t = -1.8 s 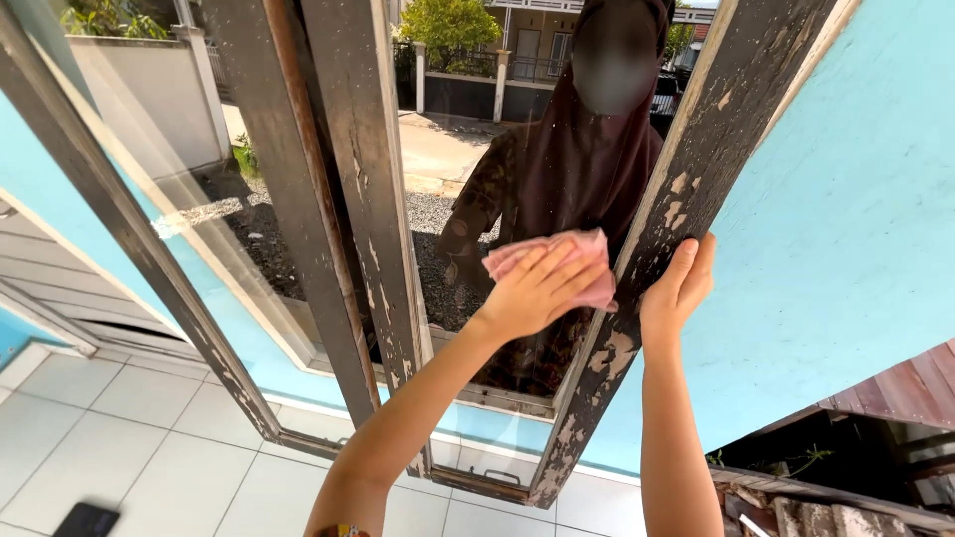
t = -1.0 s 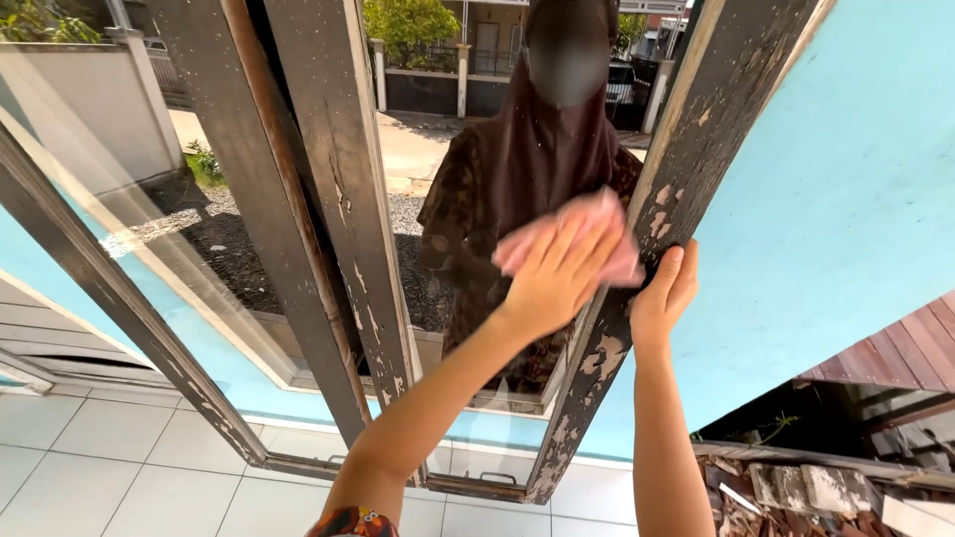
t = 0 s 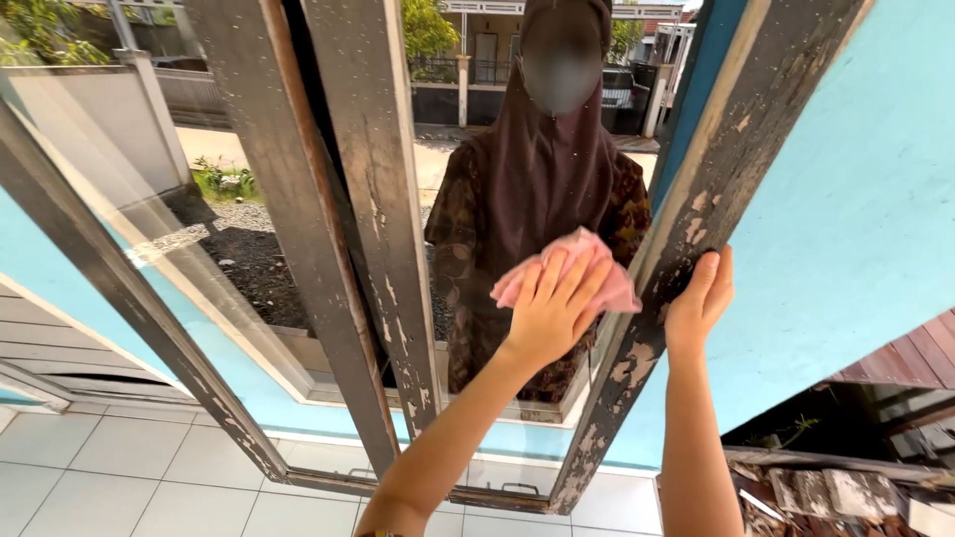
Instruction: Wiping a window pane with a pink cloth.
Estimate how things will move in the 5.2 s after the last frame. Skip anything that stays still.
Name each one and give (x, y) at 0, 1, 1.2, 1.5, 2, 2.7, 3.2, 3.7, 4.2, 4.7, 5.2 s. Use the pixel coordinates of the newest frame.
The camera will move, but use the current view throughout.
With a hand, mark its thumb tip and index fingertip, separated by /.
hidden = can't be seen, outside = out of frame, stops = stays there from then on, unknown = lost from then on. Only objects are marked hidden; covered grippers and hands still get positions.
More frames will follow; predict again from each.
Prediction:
pink cloth: (570, 276) (548, 265) (542, 245) (539, 114) (494, 252) (479, 167) (476, 248) (475, 159) (523, 242) (567, 187) (568, 253)
left hand: (603, 298)/(612, 258) (581, 282)/(578, 240) (576, 266)/(575, 220) (597, 136)/(573, 62) (537, 260)/(508, 214) (520, 166)/(480, 108) (518, 243)/(487, 198) (525, 157)/(486, 95) (566, 242)/(544, 194) (612, 194)/(592, 134) (607, 255)/(602, 207)
right hand: (714, 256)/(702, 282) (719, 264)/(707, 293) (718, 262)/(707, 291) (716, 265)/(705, 295) (716, 263)/(703, 294) (715, 263)/(705, 294) (711, 271)/(692, 258) (711, 264)/(705, 280) (706, 264)/(695, 248) (703, 265)/(691, 249) (703, 265)/(685, 249)

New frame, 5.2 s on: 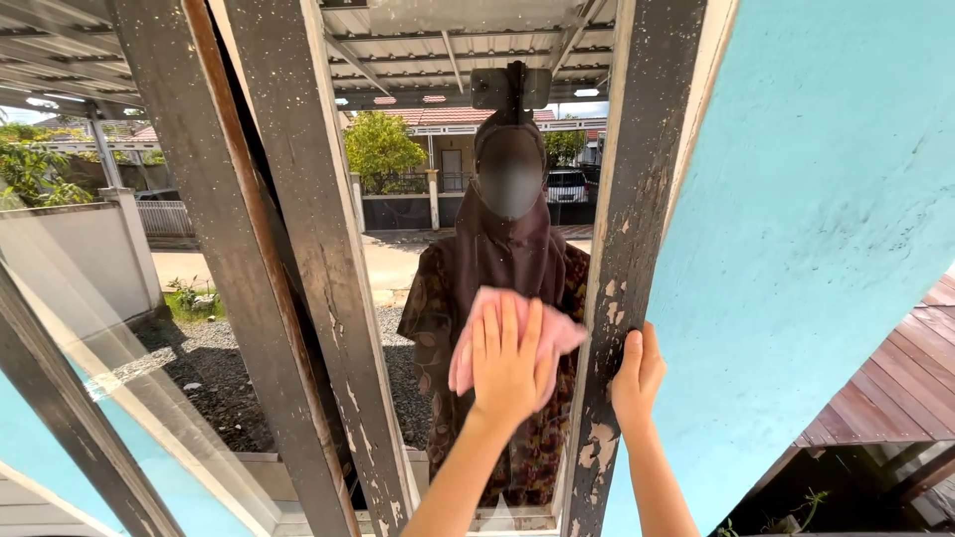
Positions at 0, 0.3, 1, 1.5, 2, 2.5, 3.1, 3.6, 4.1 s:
pink cloth: (513, 342) (502, 233) (529, 348) (528, 281) (532, 282) (529, 293) (530, 293) (533, 295) (534, 299)
left hand: (548, 341)/(537, 299) (543, 229)/(526, 177) (572, 349)/(556, 308) (583, 279)/(550, 227) (584, 282)/(556, 233) (579, 293)/(553, 245) (579, 296)/(555, 248) (582, 298)/(559, 250) (583, 304)/(562, 257)

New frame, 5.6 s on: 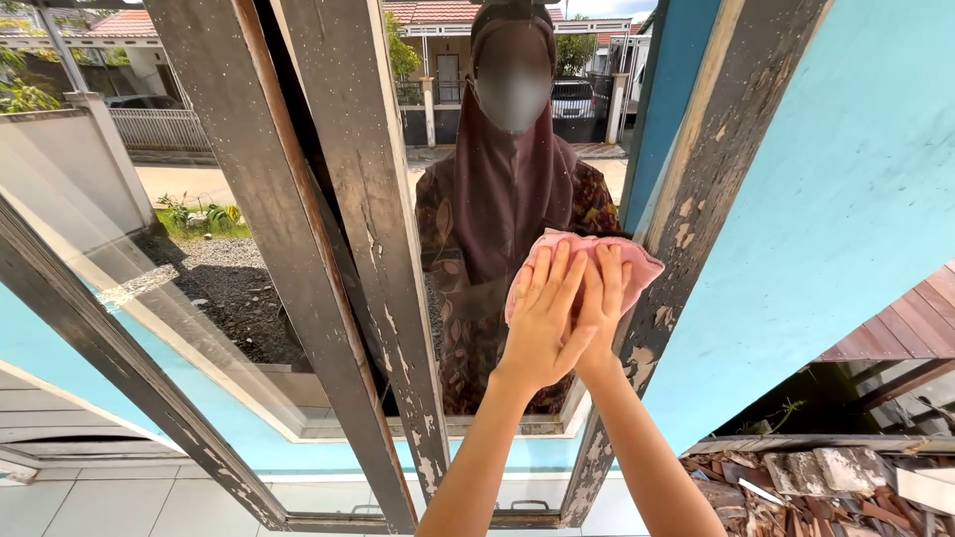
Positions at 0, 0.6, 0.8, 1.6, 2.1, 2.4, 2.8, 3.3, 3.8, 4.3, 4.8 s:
pink cloth: (582, 277) (589, 256) (588, 261) (590, 231) (601, 230) (515, 217) (487, 238) (554, 206) (565, 256) (484, 270) (535, 180)
left hand: (599, 325)/(582, 255) (621, 299)/(584, 227) (620, 302)/(583, 231) (630, 280)/(586, 206) (590, 266)/(588, 205) (475, 242)/(477, 193) (423, 274)/(381, 232) (418, 253)/(362, 230) stops
right hand: (565, 285)/(583, 253) (570, 253)/(567, 219) (566, 258)/(564, 224) (567, 231)/(563, 192) (577, 250)/(584, 206) (498, 239)/(488, 195) (471, 256)/(460, 210) (482, 239)/(535, 168) (527, 285)/(532, 239) (459, 304)/(440, 264) (503, 205)/(505, 143)

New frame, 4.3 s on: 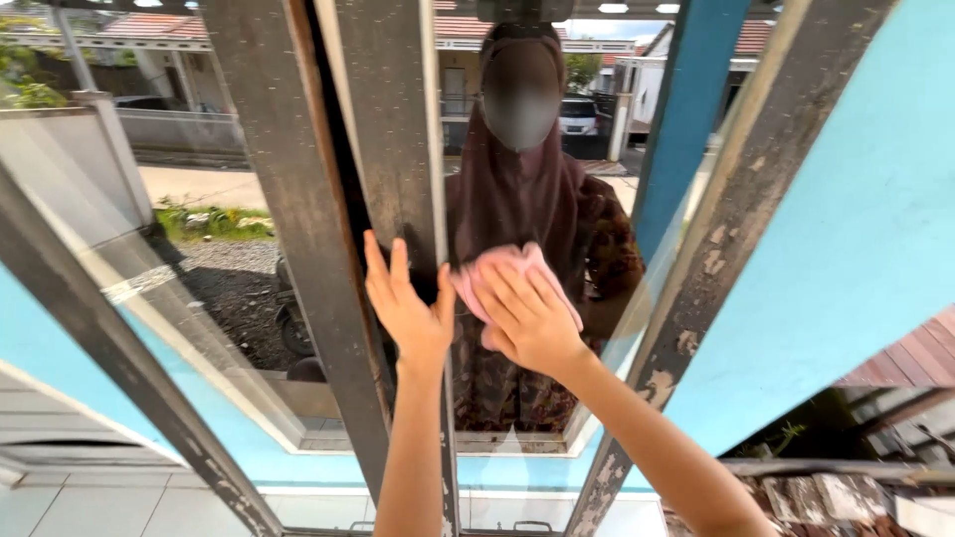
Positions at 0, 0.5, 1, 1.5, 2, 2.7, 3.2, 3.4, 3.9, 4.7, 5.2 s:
pink cloth: (515, 286) (572, 197) (636, 238) (552, 305) (515, 260) (525, 261) (622, 213) (522, 264) (587, 250) (532, 243) (609, 250)
right hand: (488, 319)/(470, 279) (538, 221)/(544, 160) (597, 258)/(611, 206) (545, 322)/(513, 313) (489, 287)/(466, 240) (504, 294)/(486, 246) (583, 238)/(590, 179) (512, 301)/(478, 255) (546, 279)/(555, 228) (498, 282)/(516, 241) (572, 278)/(582, 224)

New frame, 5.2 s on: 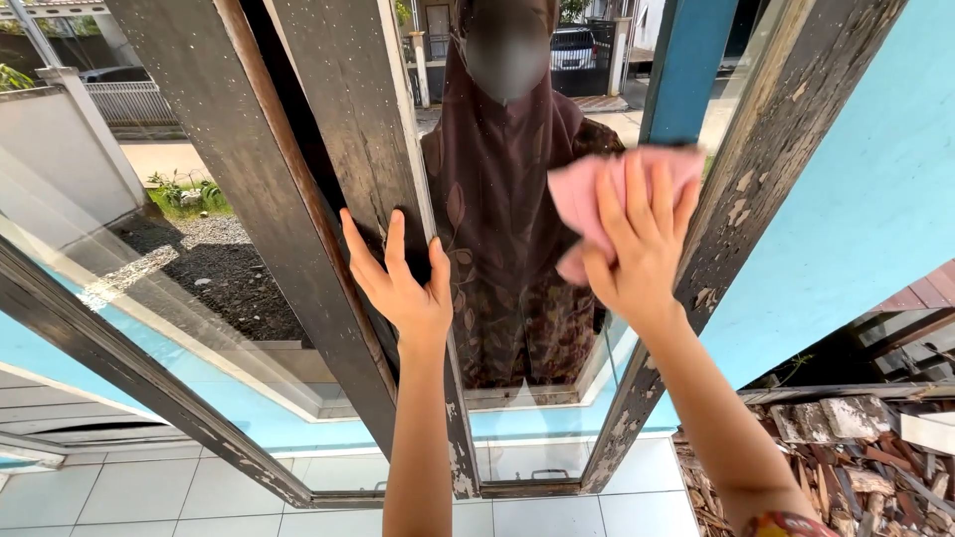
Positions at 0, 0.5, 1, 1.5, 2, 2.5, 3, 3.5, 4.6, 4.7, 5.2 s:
pink cloth: (622, 201) (535, 269) (620, 261) (617, 266) (623, 168) (526, 295) (634, 158) (558, 225) (535, 145) (512, 200) (512, 273)
left hand: (433, 240)/(395, 210) (435, 240)/(397, 210) (436, 240)/(398, 210) (437, 239)/(400, 209) (436, 239)/(397, 211) (431, 253)/(393, 224) (440, 288)/(414, 261) (446, 287)/(420, 260) (446, 301)/(423, 272) (446, 306)/(422, 276) (560, 291)/(525, 250)
right hand: (582, 237)/(591, 174) (531, 297)/(510, 277) (579, 276)/(601, 229) (574, 290)/(593, 242) (571, 201)/(591, 131) (504, 332)/(479, 293) (577, 192)/(598, 121) (538, 261)/(515, 214) (506, 188)/(502, 114) (483, 239)/(463, 172) (626, 292)/(596, 249)

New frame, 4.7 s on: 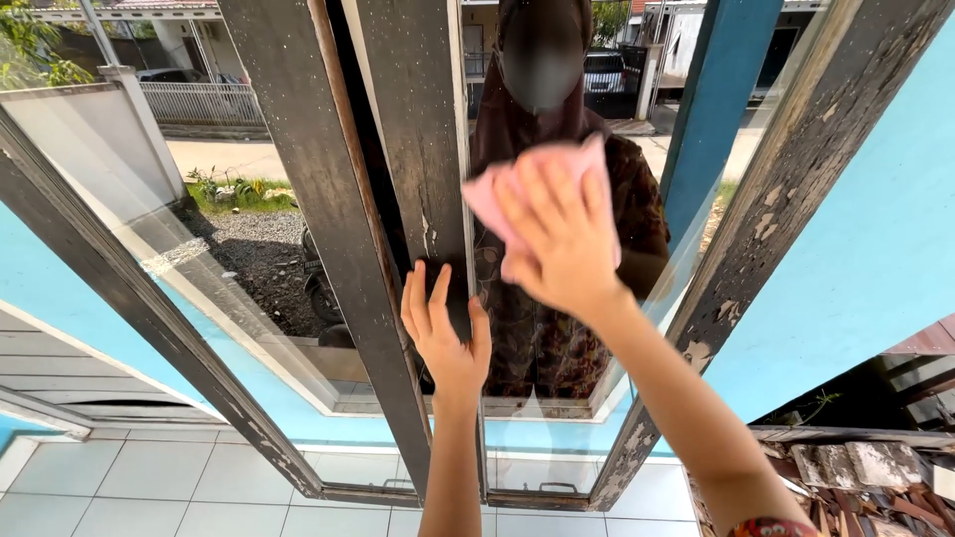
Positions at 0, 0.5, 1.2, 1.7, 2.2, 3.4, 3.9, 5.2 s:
pink cloth: (540, 201) (534, 272) (635, 168) (658, 222) (690, 94) (578, 115) (670, 185) (549, 312)
left hand: (471, 298)/(451, 268) (579, 292)/(548, 251) (693, 201)/(706, 132) (707, 252)/(727, 199) (749, 137)/(772, 51) (630, 128)/(621, 59) (706, 203)/(734, 156) (565, 297)/(563, 275)
right hand: (510, 237)/(497, 173) (644, 292)/(617, 252) (774, 220)/(800, 203) (780, 213)/(772, 218) (787, 215)/(770, 228) (816, 229)/(804, 195) (795, 232)/(798, 207) (812, 306)/(827, 260)

